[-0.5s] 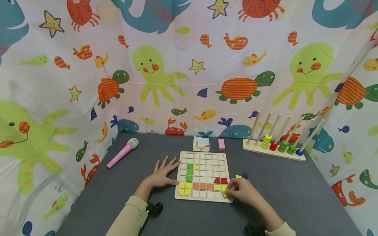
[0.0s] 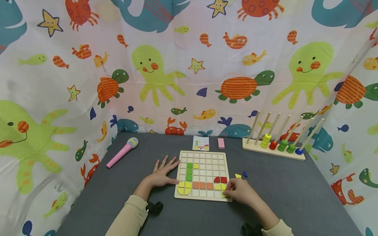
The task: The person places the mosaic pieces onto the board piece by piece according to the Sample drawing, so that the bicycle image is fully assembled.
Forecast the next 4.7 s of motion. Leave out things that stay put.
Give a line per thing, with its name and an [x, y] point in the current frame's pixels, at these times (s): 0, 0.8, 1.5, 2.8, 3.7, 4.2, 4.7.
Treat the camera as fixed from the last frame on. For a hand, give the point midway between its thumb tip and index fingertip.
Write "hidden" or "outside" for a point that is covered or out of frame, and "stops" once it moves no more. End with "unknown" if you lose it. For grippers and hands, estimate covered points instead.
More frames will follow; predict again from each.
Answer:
yellow quarter-circle mosaic piece: [238, 176] [238, 176] [238, 177] [229, 181] [219, 193] stops
right hand: [226, 192] [232, 180] [239, 178] [230, 179] [219, 191] [219, 191] [227, 184]

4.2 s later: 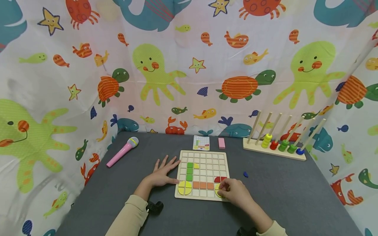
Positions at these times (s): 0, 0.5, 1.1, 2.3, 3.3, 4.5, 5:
blue semicircle mosaic piece: [246, 174] [246, 174] hidden [245, 174] [230, 173] [202, 192] [202, 191]
right hand: [220, 191] [228, 184] [240, 174] [247, 176] [232, 174] [205, 191] [204, 191]

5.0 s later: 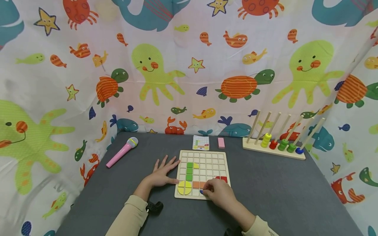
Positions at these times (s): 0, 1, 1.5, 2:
left hand: [182, 169] [181, 169] [163, 173] [153, 176]
right hand: [204, 191] [228, 185] [256, 172] [265, 176]

